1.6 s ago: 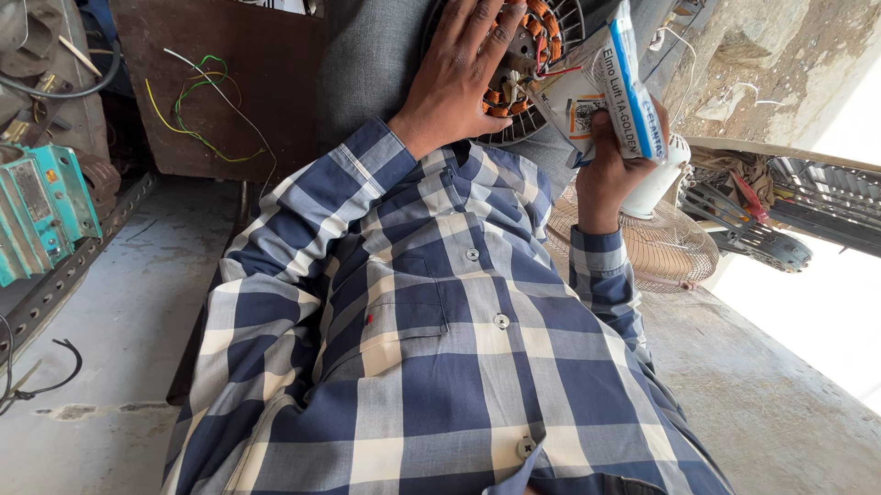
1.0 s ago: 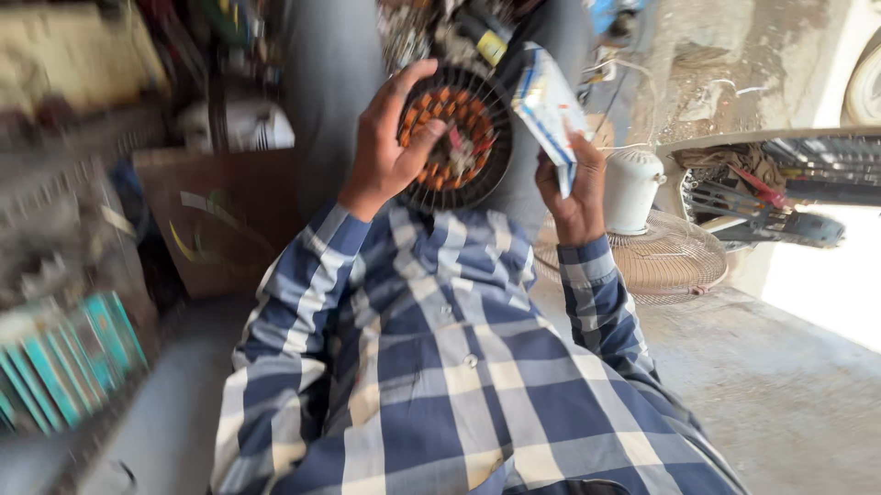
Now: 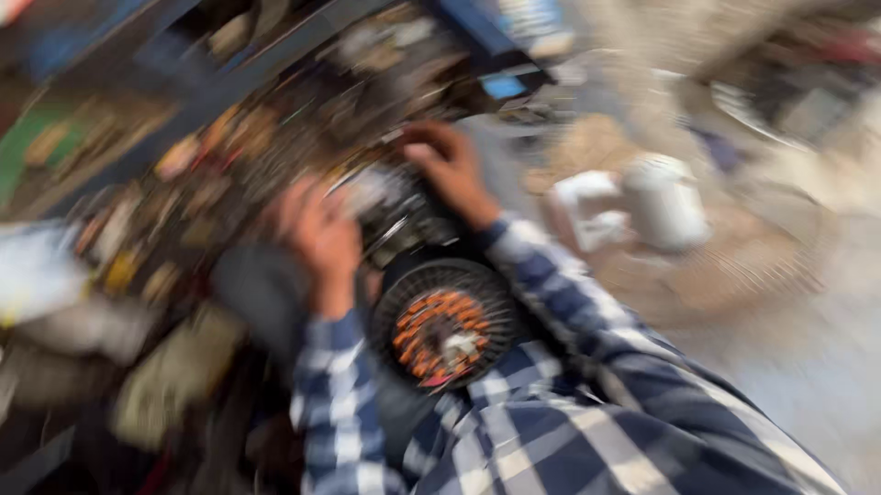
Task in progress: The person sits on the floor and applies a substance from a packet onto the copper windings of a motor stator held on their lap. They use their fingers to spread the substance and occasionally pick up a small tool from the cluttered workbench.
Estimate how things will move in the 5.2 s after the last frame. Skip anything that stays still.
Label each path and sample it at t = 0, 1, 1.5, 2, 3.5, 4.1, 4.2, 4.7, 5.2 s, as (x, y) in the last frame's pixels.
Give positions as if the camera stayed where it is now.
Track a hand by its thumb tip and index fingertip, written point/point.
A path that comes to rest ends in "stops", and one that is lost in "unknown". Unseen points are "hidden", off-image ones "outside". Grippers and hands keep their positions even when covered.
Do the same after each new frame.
white and blue varnish packet: (369, 197) (366, 190) (375, 185) (373, 189) (368, 190) (358, 187) (356, 187) (347, 184) (343, 182)
left hand: (335, 193)/(328, 187) (346, 166)/(339, 163) (350, 168)/(350, 162) (352, 174)/(353, 164) (354, 194)/(346, 176) unknown
right hand: (412, 152)/(407, 134) (365, 159)/(366, 160) (365, 160)/(368, 165) (365, 161)/(370, 169) (377, 172)/(374, 161) (495, 98)/(433, 90) (490, 103)/(428, 95) (489, 100)/(432, 92) (480, 99)/(425, 93)

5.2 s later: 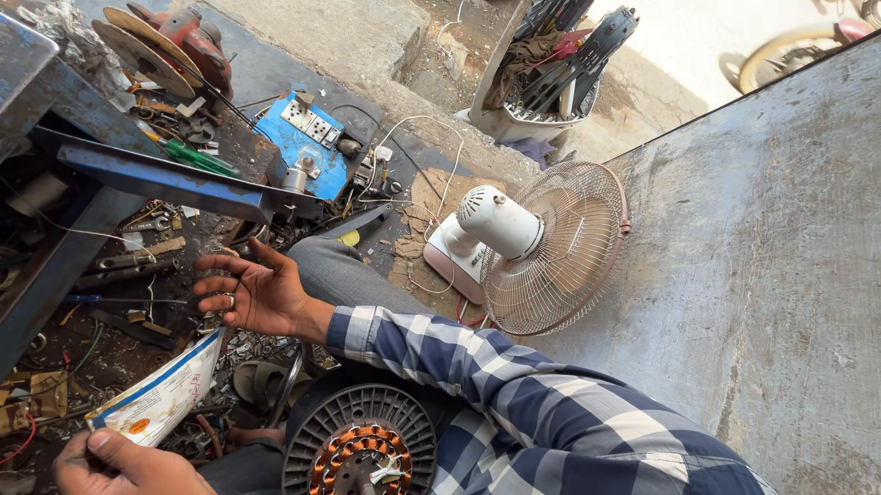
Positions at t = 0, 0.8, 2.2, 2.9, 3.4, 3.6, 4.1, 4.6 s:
white and blue varnish packet: (165, 392) (174, 389) (212, 392) (219, 389) (215, 396) (220, 392) (220, 389) (211, 390)
left hand: (113, 425)/(121, 419) (112, 425)/(123, 420) (174, 389)/(177, 398) (185, 384)/(189, 381) (180, 380)/(182, 379) (186, 379)/(186, 376) (187, 384)/(187, 379) (174, 388)/(174, 386)
right hand: (255, 238)/(200, 266) (267, 248)/(214, 271) (196, 372)/(188, 364) stops

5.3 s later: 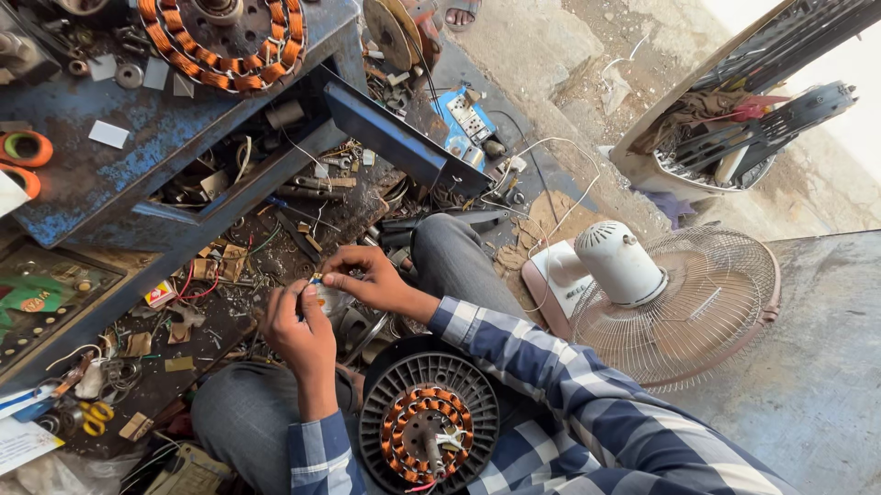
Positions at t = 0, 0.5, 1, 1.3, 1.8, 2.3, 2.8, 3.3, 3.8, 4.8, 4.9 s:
white and blue varnish packet: (332, 302) (337, 298) (333, 278) (329, 274) (323, 275) (315, 281) (310, 279) (303, 282) (312, 261) (327, 264) (331, 263)
left hand: (309, 283)/(307, 282) (309, 280)/(307, 279) (298, 274)/(298, 272) (296, 269)/(295, 265) (296, 271)/(295, 269) (286, 274)/(285, 275) (283, 272)/(284, 271) (277, 274)/(278, 272) (278, 272)/(279, 271) (298, 266)/(299, 263) (300, 267)/(309, 264)
right hand: (329, 277)/(328, 273) (331, 276)/(329, 271) (409, 192)/(362, 193) (395, 189)/(354, 191) (376, 199)/(346, 202) (372, 202)/(343, 199) (367, 195)/(338, 193) (361, 192)/(332, 190) (329, 228)/(318, 213) (323, 236)/(324, 231) (323, 236)/(323, 233)

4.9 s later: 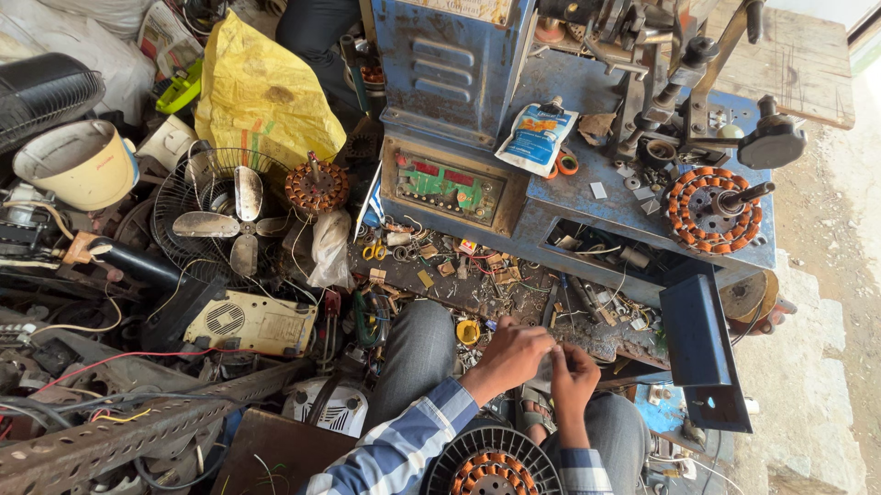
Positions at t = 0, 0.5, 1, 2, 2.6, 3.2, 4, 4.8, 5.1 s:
white and blue varnish packet: (548, 363) (540, 364) (532, 373) (546, 341) (629, 457) outside outside stops
copper-wound stator on round black grille: (493, 477) (493, 477) (493, 477) (493, 477) (493, 477) (475, 481) (483, 468) stops
left hand: (546, 343)/(551, 348) (535, 342)/(544, 339) (519, 350)/(538, 344) (534, 322)/(533, 320) (576, 428)/(579, 417) outside/(498, 467) outside/(471, 447) stops
right hand: (556, 347)/(556, 345) (551, 347)/(551, 345) (542, 341)/(545, 337) (581, 349)/(575, 350) (651, 488)/(627, 429) outside outside outside outside

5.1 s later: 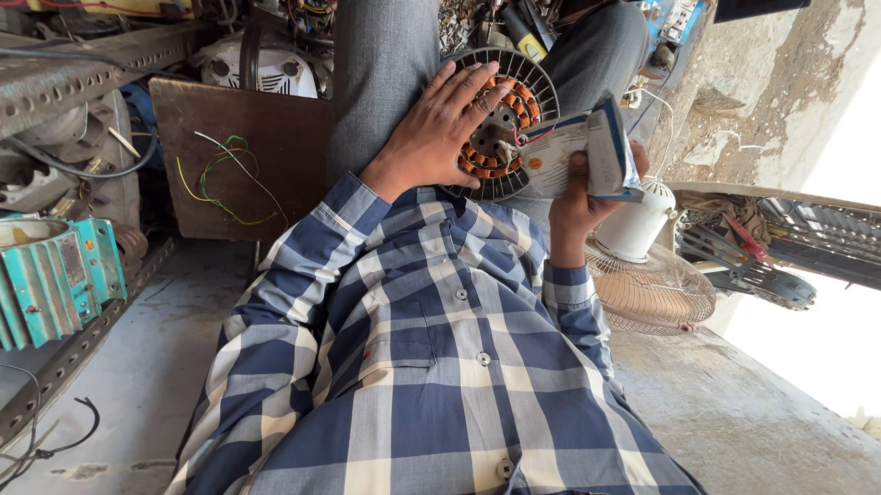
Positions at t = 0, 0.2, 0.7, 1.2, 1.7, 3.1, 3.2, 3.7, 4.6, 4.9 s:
white and blue varnish packet: (581, 150) (581, 151) (588, 155) (576, 156) (586, 159) (582, 157) (582, 157) (594, 168) stops
right hand: (579, 157)/(627, 143) (580, 161)/(627, 144) (584, 162)/(631, 147) (573, 161)/(614, 148) (586, 163)/(629, 153) (553, 168)/(624, 140) (560, 167)/(621, 144) (577, 172)/(642, 160) (568, 172)/(621, 152) (570, 172)/(619, 156)

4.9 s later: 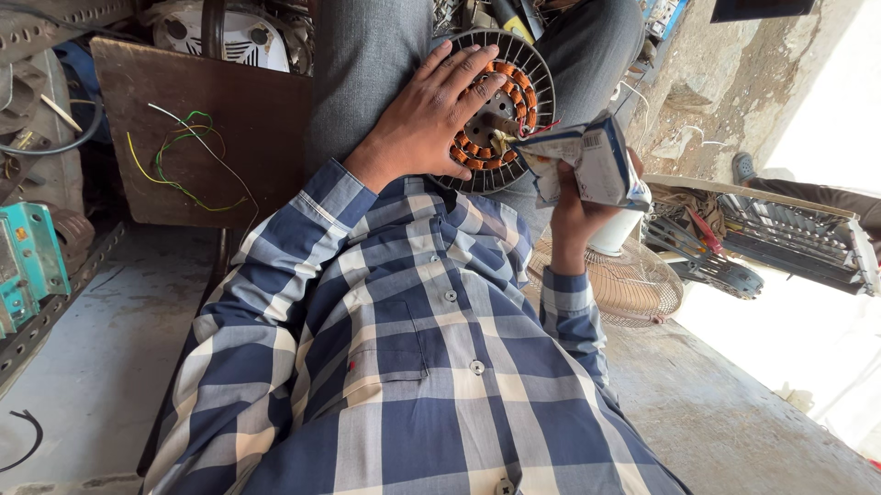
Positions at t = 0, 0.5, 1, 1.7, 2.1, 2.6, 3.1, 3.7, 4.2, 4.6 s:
white and blue varnish packet: (585, 162) (585, 164) (590, 158) (597, 150) (601, 150) (602, 151) (597, 151) (594, 138) stops
left hand: (473, 175)/(506, 69) (473, 175)/(504, 65) (472, 177)/(505, 65) (469, 190)/(510, 67) (471, 182)/(500, 59) (464, 169)/(514, 65) (471, 190)/(477, 64) (476, 175)/(475, 71) (467, 171)/(482, 75) (445, 165)/(504, 67)
right hand: (565, 165)/(617, 151) (561, 168)/(611, 147) (564, 160)/(617, 144) (574, 150)/(636, 139) (582, 150)/(634, 139) (585, 147)/(613, 138) (576, 148)/(622, 136) (574, 134)/(616, 122) (581, 139)/(639, 130) (576, 138)/(628, 127)

